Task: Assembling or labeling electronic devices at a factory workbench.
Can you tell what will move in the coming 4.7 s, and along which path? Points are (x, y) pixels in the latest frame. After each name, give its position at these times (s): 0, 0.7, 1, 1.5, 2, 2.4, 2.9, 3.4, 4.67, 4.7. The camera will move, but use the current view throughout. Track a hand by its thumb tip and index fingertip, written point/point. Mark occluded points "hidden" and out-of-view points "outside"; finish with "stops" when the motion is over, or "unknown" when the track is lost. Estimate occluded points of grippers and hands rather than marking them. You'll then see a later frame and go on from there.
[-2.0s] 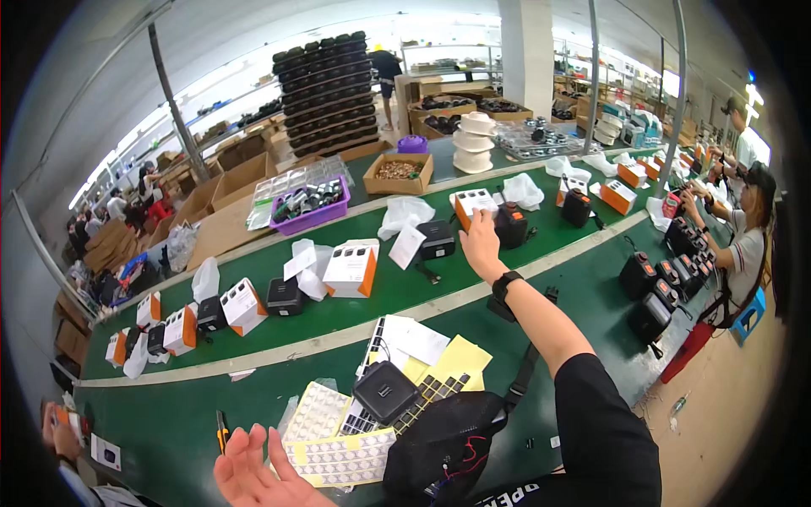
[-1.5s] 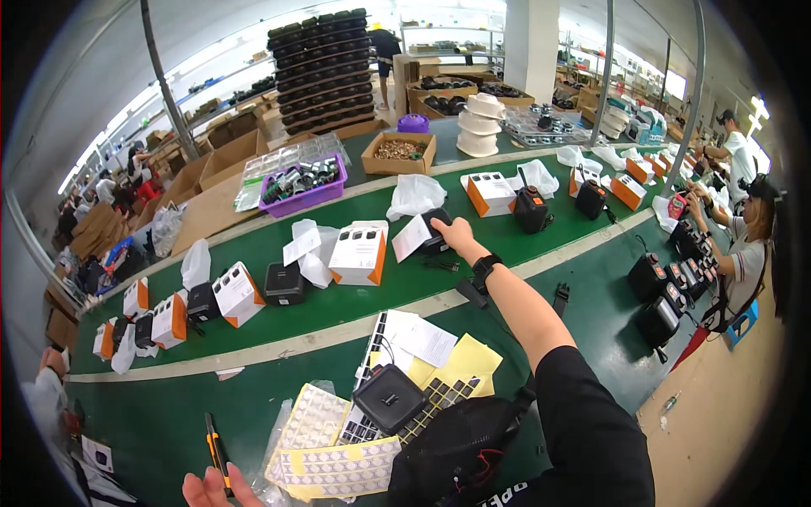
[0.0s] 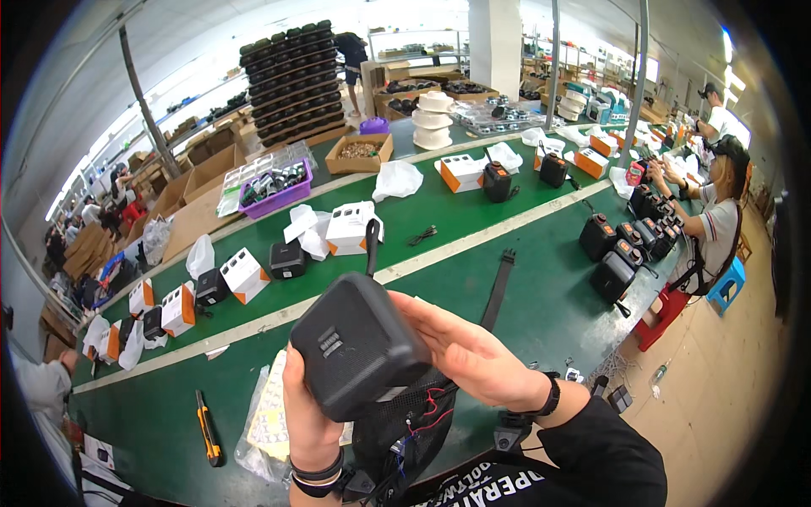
black portable speaker with orange controls: (359, 345) (320, 344) (301, 349) (380, 231) (356, 231) stops
black portable speaker with orange controls: (288, 259) (288, 259) (288, 259) (288, 259) (289, 257) (277, 256) (197, 375) (185, 390) (185, 365) (189, 363)
left hand: (279, 351)/(323, 321) (337, 388)/(304, 325) (288, 371)/(300, 331) (190, 384)/(181, 337) (175, 385)/(161, 351) (158, 382)/(143, 354) (264, 417)/(223, 366) (197, 399)/(207, 362) (198, 373)/(204, 343) (198, 372)/(203, 342)
right hand: (440, 347)/(396, 297) (351, 389)/(365, 295) (338, 378)/(352, 293) (397, 243)/(415, 215) (286, 255)/(317, 258) (283, 275)/(309, 249) (276, 426)/(260, 332) (241, 412)/(252, 352) (223, 377)/(239, 325) (226, 372)/(243, 327)

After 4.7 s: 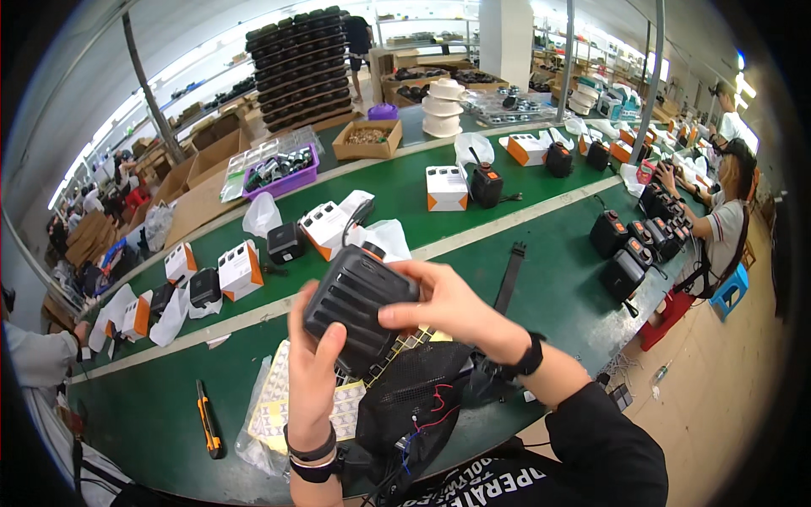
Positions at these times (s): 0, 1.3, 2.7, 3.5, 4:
black portable speaker with orange controls: (360, 308) (470, 189) stops
black portable speaker with orange controls: hidden (318, 318) (290, 349) (272, 367) (248, 384)
left hand: (337, 328)/(329, 293) (246, 341)/(208, 305) (256, 359)/(275, 326) (213, 360)/(246, 341) (198, 399)/(197, 349)
right hand: (383, 322)/(378, 274) (319, 357)/(331, 274) (311, 404)/(318, 302) (295, 438)/(292, 324) (268, 445)/(275, 346)

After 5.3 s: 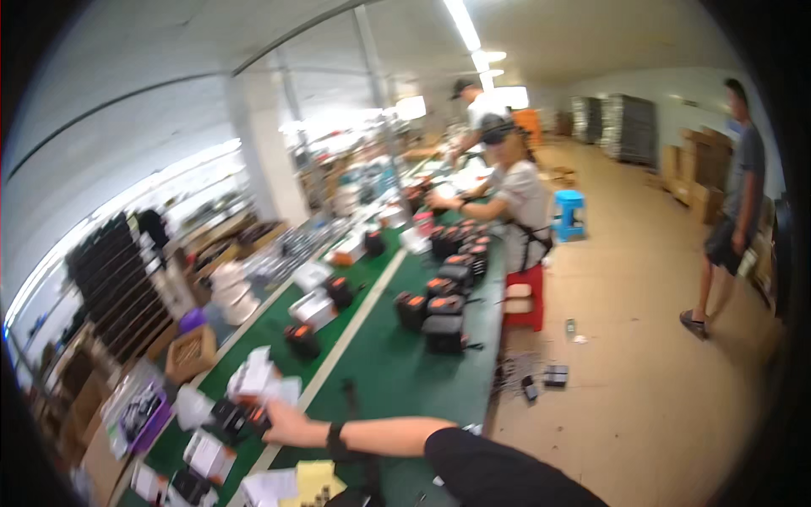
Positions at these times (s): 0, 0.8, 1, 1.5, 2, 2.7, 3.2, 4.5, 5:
black portable speaker with orange controls: (257, 417) (262, 379) (262, 379) (262, 379) (262, 379) hidden hidden hidden hidden
black portable speaker with orange controls: (229, 420) (230, 403) (220, 397) hidden hidden outside outside hidden outside
right hand: (266, 437)/(266, 412) (232, 420)/(241, 390) (223, 416)/(237, 387) outside outside outside outside outside outside

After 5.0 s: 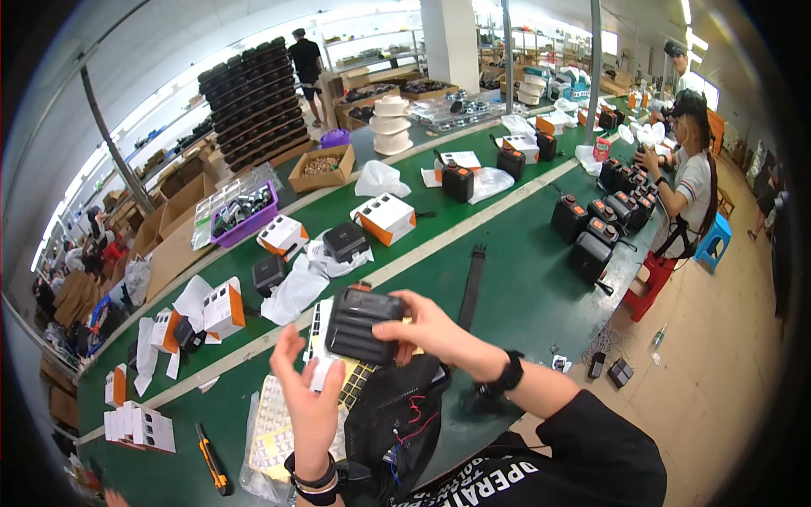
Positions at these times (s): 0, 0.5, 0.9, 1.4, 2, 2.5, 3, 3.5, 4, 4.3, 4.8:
black portable speaker with orange controls: (365, 324) (410, 205) (425, 203) stops
black portable speaker with orange controls: (345, 241) (345, 241) (360, 226) (313, 281) (331, 401) (298, 393) (273, 396) (250, 384) (230, 412) (227, 413) (218, 413)
left hand: (337, 367)/(291, 330) (292, 399)/(238, 355) (258, 377)/(215, 341) (264, 361)/(225, 332) (295, 420)/(263, 369) (249, 379)/(277, 361) (232, 392)/(256, 368) (248, 371)/(283, 362) (192, 429)/(203, 391) (201, 441)/(198, 400) (200, 447)/(188, 405)
right hand: (378, 329)/(384, 305) (412, 216)/(422, 203) (347, 244)/(375, 210) (302, 354)/(309, 280) (344, 417)/(338, 355) (359, 424)/(343, 350) (342, 422)/(326, 356) (299, 412)/(305, 339) (284, 451)/(272, 454) (256, 446)/(251, 441) (248, 441)/(253, 445)

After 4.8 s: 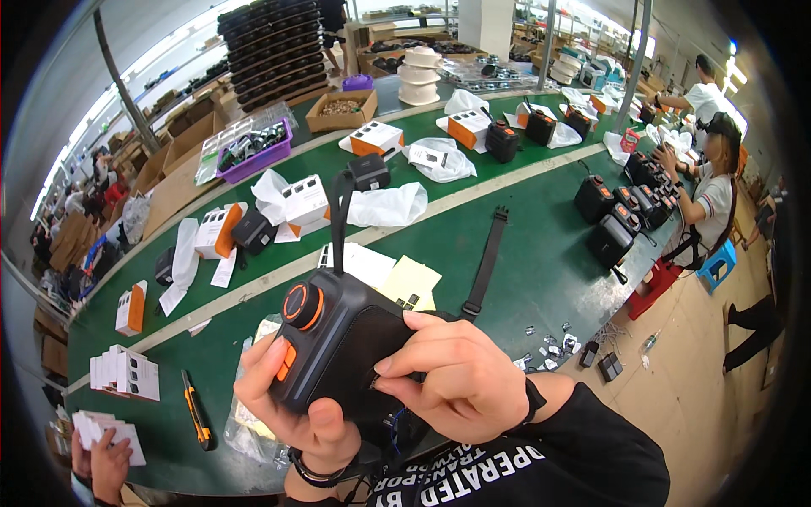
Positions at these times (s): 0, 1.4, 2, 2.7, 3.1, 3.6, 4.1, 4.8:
black portable speaker with orange controls: (345, 347) (292, 366) (272, 373) (214, 357) (253, 358) (436, 164) (445, 163) (445, 163)
right hand: (387, 387)/(419, 389) (330, 386)/(327, 372) (348, 303)/(321, 276) (276, 405)/(247, 360) (299, 341)/(304, 302) (450, 168)/(455, 165) (372, 181)/(403, 160) (256, 385)/(249, 332)

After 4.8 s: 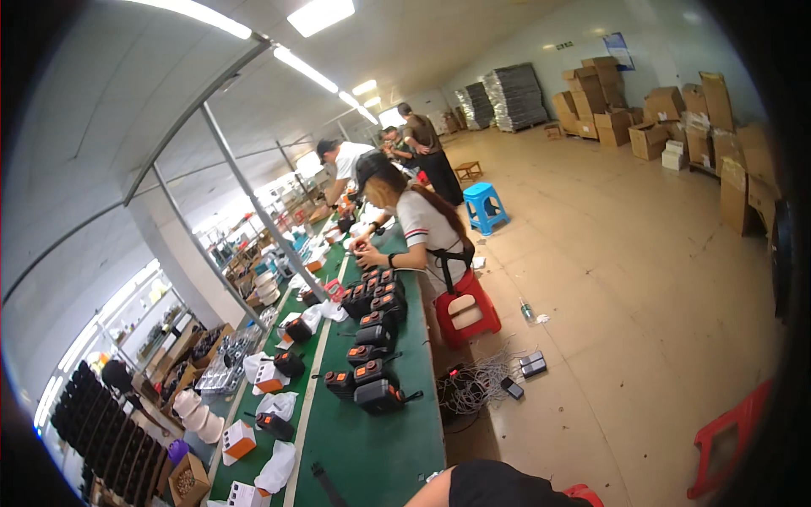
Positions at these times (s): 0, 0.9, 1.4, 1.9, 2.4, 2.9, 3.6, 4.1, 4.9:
black portable speaker with orange controls: hidden outside outside outside hidden hidden hidden hidden (255, 471)

